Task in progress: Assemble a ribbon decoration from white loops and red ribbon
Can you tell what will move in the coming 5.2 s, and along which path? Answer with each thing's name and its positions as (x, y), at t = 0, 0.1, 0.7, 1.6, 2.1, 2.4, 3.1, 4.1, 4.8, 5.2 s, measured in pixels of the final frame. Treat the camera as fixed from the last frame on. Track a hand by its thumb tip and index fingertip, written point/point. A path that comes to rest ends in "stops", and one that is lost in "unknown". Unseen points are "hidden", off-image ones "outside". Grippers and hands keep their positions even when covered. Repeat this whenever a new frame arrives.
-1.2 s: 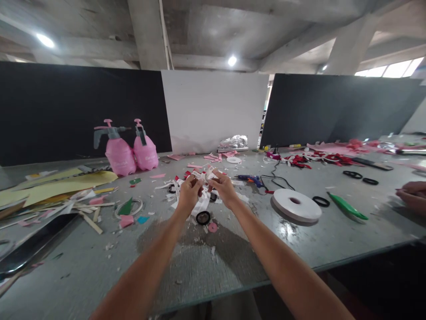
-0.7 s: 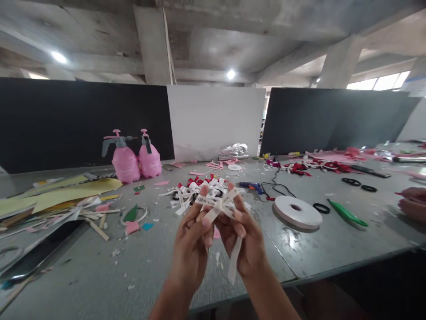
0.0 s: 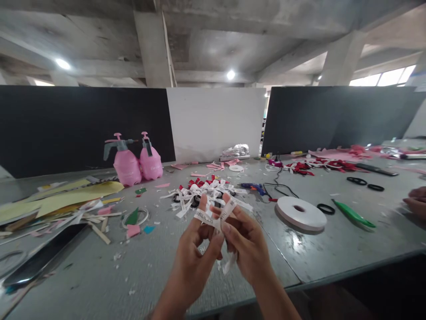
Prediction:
white printed ribbon bow: (217, 222) (214, 223) (218, 233) (210, 232) (215, 231) (216, 228) (210, 223) (233, 231) (239, 237) (231, 230)
left hand: (221, 230)/(203, 200) (221, 229)/(196, 199) (208, 247)/(208, 205) (210, 239)/(197, 202) (208, 235)/(202, 204) (212, 227)/(208, 207) (210, 223)/(204, 210) (221, 249)/(230, 227) (220, 258)/(235, 240) (225, 226)/(224, 233)
right hand: (222, 224)/(220, 198) (220, 225)/(219, 201) (240, 238)/(225, 209) (227, 249)/(217, 214) (233, 249)/(223, 211) (226, 245)/(221, 210) (248, 229)/(247, 213) (237, 216)/(241, 227) (247, 217)/(247, 227) (235, 223)/(235, 230)

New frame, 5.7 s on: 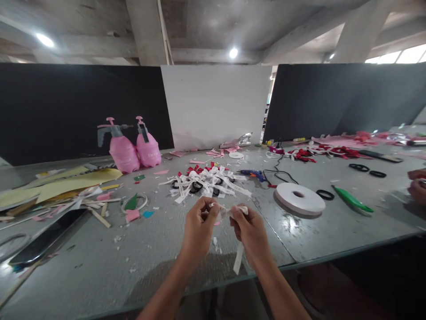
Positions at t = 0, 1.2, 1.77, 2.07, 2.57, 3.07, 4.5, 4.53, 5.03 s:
white printed ribbon bow: (226, 212) (223, 217) (227, 210) (226, 213) (230, 206) (209, 180) (196, 181) stops
blue hot glue gun: (254, 174) (254, 174) (254, 174) (254, 174) (254, 174) (249, 172) (220, 171) stops
left hand: (220, 204)/(219, 209) (220, 204)/(213, 216) (226, 209)/(222, 215) (229, 213)/(224, 219) (223, 196)/(222, 208) (212, 176)/(209, 181) (195, 178)/(194, 181) stops
right hand: (231, 205)/(233, 221) (223, 214)/(225, 222) (230, 206)/(230, 214) (227, 211)/(228, 218) (240, 189)/(240, 203) (249, 174)/(256, 173) (224, 181)/(225, 177) (224, 181)/(225, 177) (224, 179)/(228, 174)

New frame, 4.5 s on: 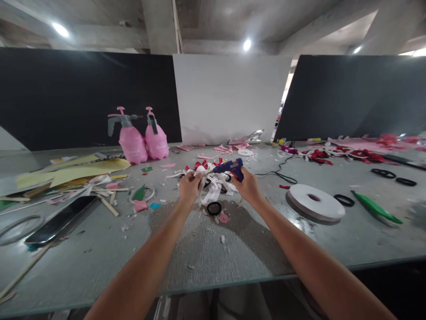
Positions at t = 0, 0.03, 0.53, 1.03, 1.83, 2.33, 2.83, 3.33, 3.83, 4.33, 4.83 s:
white printed ribbon bow: (205, 176) (205, 176) (206, 176) (199, 173) (126, 138) (136, 142) (203, 160) (200, 171) (208, 179) (198, 172) (200, 173)
blue hot glue gun: (230, 167) (230, 167) (233, 166) (309, 89) (267, 173) stops
black elastic ring: (214, 208) (214, 208) (214, 208) (214, 208) (214, 208) (214, 208) (214, 208) (215, 200) (216, 187) (221, 198) (238, 208)
left hand: (204, 172)/(202, 175) (204, 172)/(202, 175) (203, 173)/(202, 175) (197, 171)/(196, 175) (117, 140)/(114, 144) (127, 144)/(126, 147) (199, 159)/(197, 163) (200, 170)/(198, 173) (211, 176)/(208, 177) (195, 170)/(194, 172) (198, 171)/(197, 174)
right hand: (233, 177)/(235, 174) (234, 177)/(235, 174) (234, 175)/(238, 171) (292, 114)/(310, 101) (167, 190)/(165, 190) (198, 178)/(198, 180) (216, 204)/(214, 201) (218, 196)/(218, 196) (221, 183)/(222, 185) (219, 189)/(221, 192) (230, 197)/(232, 199)

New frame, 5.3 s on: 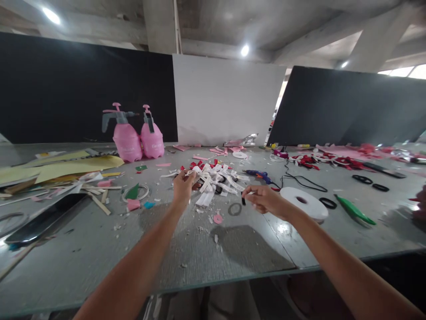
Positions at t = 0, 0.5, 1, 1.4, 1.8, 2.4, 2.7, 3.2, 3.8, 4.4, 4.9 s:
white printed ribbon bow: (199, 176) (200, 177) (203, 177) (203, 178) (206, 177) (207, 178) (207, 177) (208, 176) (203, 177) (208, 177) (189, 180)
black elastic ring: (243, 200) (238, 197) (221, 182) (210, 186) (209, 185) (208, 188) (209, 188) (208, 189) (209, 186) (211, 186) (197, 185)
black smartphone: (48, 218) (48, 218) (48, 218) (48, 218) (48, 218) (48, 218) (48, 218) (48, 218) (48, 218) (48, 218) (53, 210)
left hand: (196, 172)/(195, 174) (198, 173)/(196, 175) (198, 174)/(196, 176) (201, 176)/(199, 177) (203, 177)/(201, 179) (208, 182)/(202, 176) (208, 183)/(203, 176) (208, 184)/(202, 175) (201, 180)/(193, 172) (206, 178)/(203, 176) (151, 171)/(148, 175)
right hand: (244, 195)/(243, 199) (251, 194)/(252, 191) (222, 176)/(219, 175) (210, 181)/(207, 181) (210, 180)/(211, 181) (212, 181)/(213, 179) (211, 183)/(216, 167) (211, 185)/(214, 169) (208, 185)/(206, 179) (211, 180)/(210, 175) (222, 170)/(222, 178)

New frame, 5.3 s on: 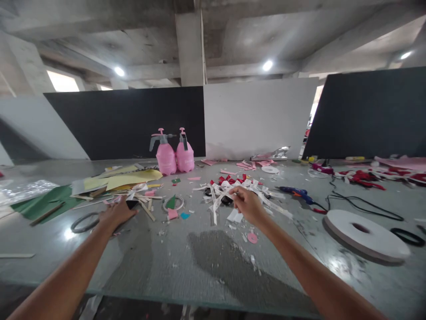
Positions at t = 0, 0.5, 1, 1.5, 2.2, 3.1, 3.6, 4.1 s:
black smartphone: (128, 204) (129, 200) (249, 189) (246, 194) (243, 195) (245, 196) (229, 195) hidden
right hand: (234, 196)/(230, 195) (226, 201)/(221, 199) (242, 197)/(242, 189) (242, 203)/(240, 188) (244, 206)/(239, 191) (243, 207)/(239, 193) (247, 194)/(245, 191) (243, 198)/(242, 205)

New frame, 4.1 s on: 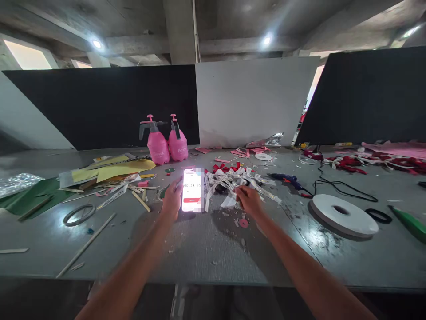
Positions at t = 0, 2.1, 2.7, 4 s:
white spool of red ribbon: (343, 214) (336, 208) (297, 201) (232, 196)
right hand: (236, 188)/(234, 194) (327, 217)/(337, 208) (298, 217)/(298, 200) (300, 247)/(301, 249)

